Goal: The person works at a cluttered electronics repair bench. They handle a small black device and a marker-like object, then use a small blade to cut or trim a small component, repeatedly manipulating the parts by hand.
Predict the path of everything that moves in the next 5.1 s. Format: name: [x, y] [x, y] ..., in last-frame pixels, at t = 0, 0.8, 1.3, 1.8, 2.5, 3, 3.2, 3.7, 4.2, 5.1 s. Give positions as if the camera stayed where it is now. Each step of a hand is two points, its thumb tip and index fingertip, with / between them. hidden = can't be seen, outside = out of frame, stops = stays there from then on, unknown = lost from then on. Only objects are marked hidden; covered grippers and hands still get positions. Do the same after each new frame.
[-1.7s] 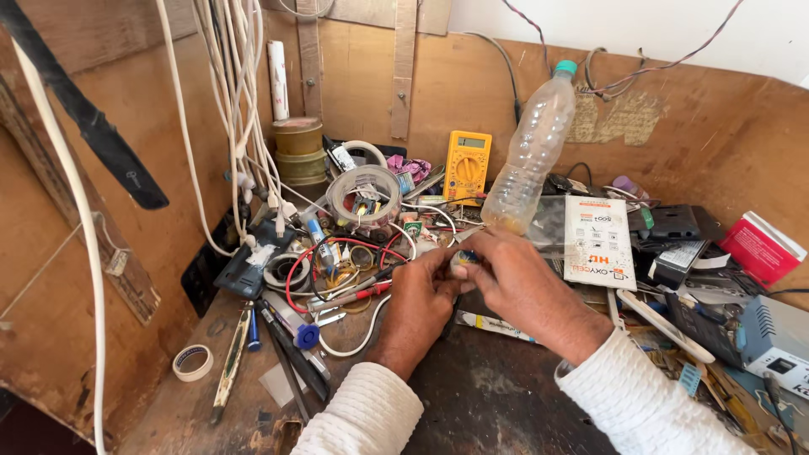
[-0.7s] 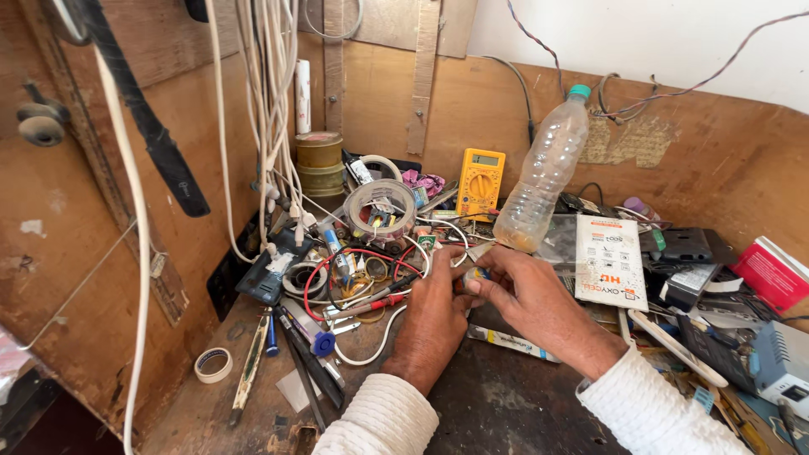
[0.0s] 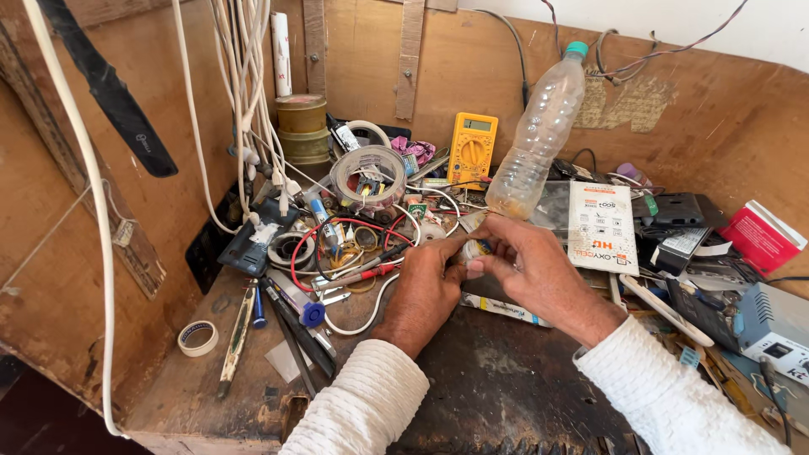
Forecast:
small jar with yellow and blue lid: [475, 253] [475, 251] [472, 248] [467, 243] [459, 239] [463, 241] [468, 244] [470, 242] [474, 247] [421, 220]
left hand: [475, 270]/[474, 239] [477, 270]/[472, 242] [469, 263]/[468, 236] [456, 260]/[457, 227] [452, 258]/[451, 229] [454, 263]/[458, 232] [459, 263]/[463, 235] [462, 266]/[463, 245] [464, 263]/[470, 232] [435, 231]/[413, 221]
right hand: [473, 262]/[483, 240] [476, 265]/[478, 234] [465, 262]/[482, 238] [457, 258]/[468, 220] [450, 253]/[462, 222] [458, 248]/[478, 235] [461, 245]/[480, 239] [467, 245]/[488, 245] [466, 250]/[481, 238] [513, 246]/[520, 244]

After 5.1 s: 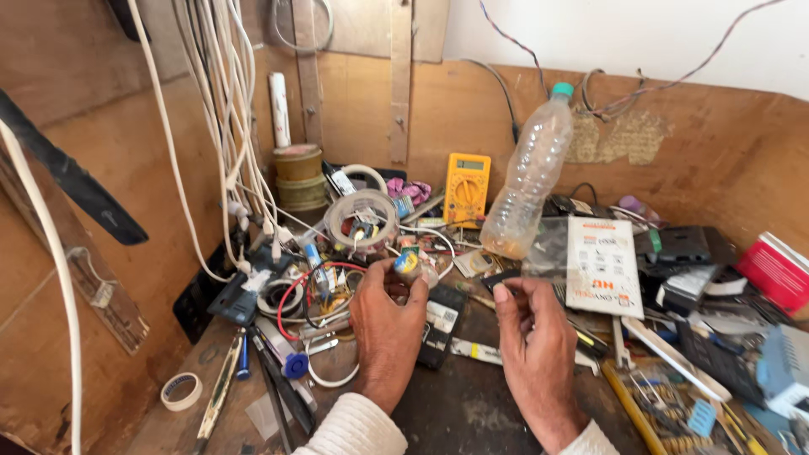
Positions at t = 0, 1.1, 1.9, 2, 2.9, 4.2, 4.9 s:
small jar with yellow and blue lid: [410, 264] hidden hidden hidden [462, 237] stops
black mobile phone with open back: [439, 326] [439, 326] [439, 326] [439, 326] [448, 299] [455, 325] [443, 314]
flat metal pry tool with white, blue and yellow label: [487, 354] [487, 354] [487, 354] [487, 354] hidden hidden [517, 323]
left hand: [422, 277]/[401, 265] [442, 252]/[432, 237] [463, 236]/[453, 224] [465, 242]/[456, 228] [457, 312]/[417, 284] [455, 306]/[438, 296] [440, 298]/[429, 276]
right hand: [501, 291]/[510, 289] [499, 290]/[510, 290] [500, 287]/[507, 289] [500, 288]/[507, 290] [459, 318]/[472, 321] [495, 327]/[507, 323] [513, 319]/[522, 322]

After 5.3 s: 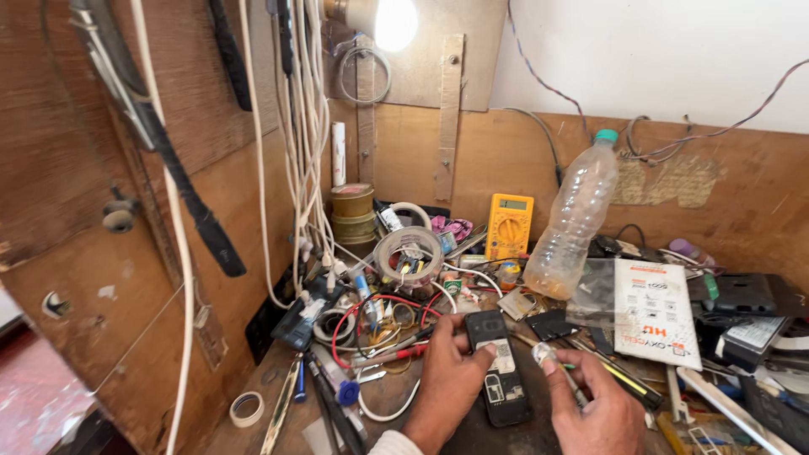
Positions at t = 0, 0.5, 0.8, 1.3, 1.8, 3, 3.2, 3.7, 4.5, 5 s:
black mobile phone with open back: [497, 367] [498, 368] [498, 364] [499, 363] [498, 363] [480, 335] stops
flat metal pry tool with white, blue and yellow label: [560, 375] [552, 377] [555, 373] [546, 359] [541, 358] [536, 360] [533, 352] [537, 356] [545, 363] [538, 368]
left hand: [493, 347]/[477, 318] [496, 354]/[484, 309] [495, 351]/[483, 308] [495, 349]/[483, 308] [496, 349]/[483, 308] [493, 340]/[460, 302] [501, 353]/[484, 311] stops
right hand: [549, 365]/[561, 357] [540, 368]/[553, 365] [543, 364]/[556, 366] [532, 354]/[539, 340] [528, 352]/[531, 333] [525, 356]/[530, 352] [528, 349]/[530, 343] [557, 277]/[557, 269] [527, 356]/[531, 343] [523, 359]/[528, 347]

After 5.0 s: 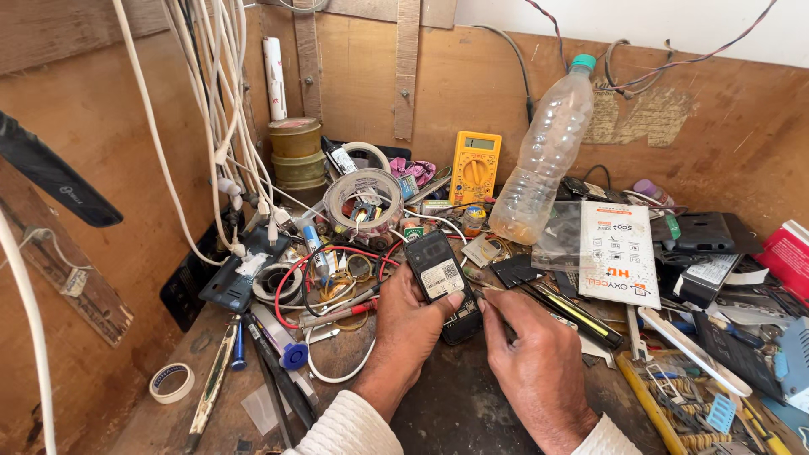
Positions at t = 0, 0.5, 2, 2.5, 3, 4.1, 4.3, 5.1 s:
flat metal pry tool with white, blue and yellow label: [501, 320] [505, 310] [519, 307] [512, 318] [505, 320] [540, 291] [537, 300] [525, 296]
left hand: [459, 299]/[445, 265] [457, 299]/[443, 265] [453, 297]/[442, 270] [455, 297]/[442, 269] [456, 298]/[445, 270] [456, 290]/[418, 248] [464, 287]/[399, 237] [475, 292]/[483, 295]
right hand: [485, 310]/[490, 297] [497, 301]/[495, 295] [498, 298]/[507, 280] [491, 307]/[494, 290] [485, 308]/[486, 285] [522, 288]/[523, 281] [515, 293]/[526, 286] [559, 276]/[561, 275]

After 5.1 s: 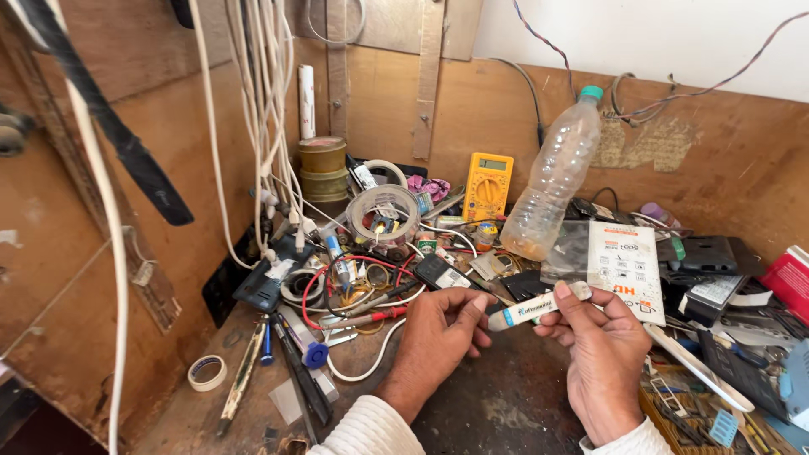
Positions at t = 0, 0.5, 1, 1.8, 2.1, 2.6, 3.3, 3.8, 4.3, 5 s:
flat metal pry tool with white, blue and yellow label: [533, 308] [531, 309] [519, 311] [291, 333] [217, 382] [270, 354] [459, 369] [459, 365] [450, 360] [450, 359]
long dark metal file: [296, 385] [296, 385] [296, 385] [300, 387] [302, 387] [425, 369] [613, 342] [564, 382] [524, 383] [504, 377]
left hand: [486, 303]/[494, 306] [479, 301]/[492, 299] [473, 298]/[476, 282] [226, 283]/[259, 281] [175, 291]/[231, 281] [263, 309]/[297, 297] [462, 370]/[456, 356] [461, 362]/[451, 351] [452, 362]/[421, 333] [451, 362]/[419, 336]
right hand: [567, 291]/[569, 290] [571, 294]/[566, 295] [554, 304]/[562, 289] [331, 404]/[347, 392] [310, 407]/[328, 382] [351, 382]/[355, 375] [624, 374]/[592, 344] [568, 385]/[550, 366] [544, 404]/[535, 369] [538, 407]/[526, 369]

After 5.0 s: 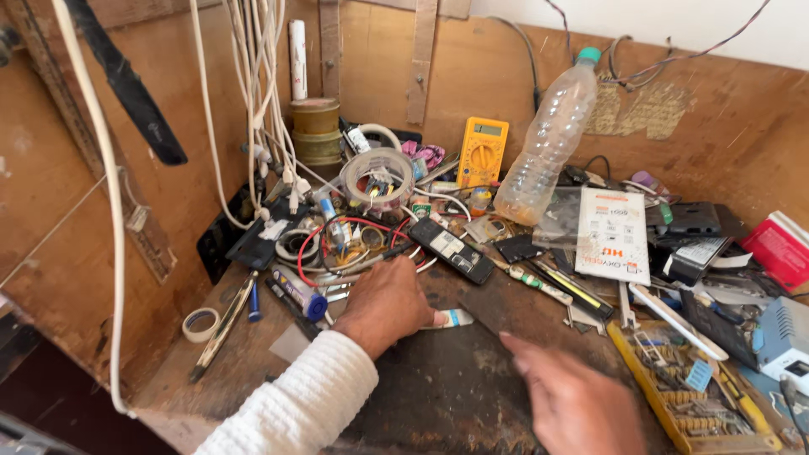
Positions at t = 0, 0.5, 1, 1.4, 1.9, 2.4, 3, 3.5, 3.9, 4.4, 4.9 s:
flat metal pry tool with white, blue and yellow label: [442, 318] [446, 320] [445, 318] [464, 318] [462, 318] [462, 319] [464, 315] [458, 323] stops
long dark metal file: [496, 332] [534, 333] [542, 334] [540, 339] [524, 342] [509, 348] [555, 340] [623, 309] [562, 270] [512, 310] [495, 308]
left hand: [443, 321]/[413, 297] [448, 326]/[408, 300] [448, 322]/[419, 317] [435, 337]/[455, 322] [434, 342]/[439, 337] [432, 345]/[439, 338] [427, 333]/[446, 323] [452, 318]/[438, 314] [451, 321]/[432, 306] [455, 325]/[427, 282] [452, 320]/[430, 290]
right hand: [526, 361]/[516, 326] [546, 367]/[535, 330] [560, 351]/[553, 324] [556, 361]/[549, 328] [530, 374]/[523, 338] [536, 384]/[528, 350] [580, 374]/[577, 343] [630, 321]/[596, 296] [579, 242]/[547, 245] [590, 212]/[551, 256] [588, 207]/[548, 261]

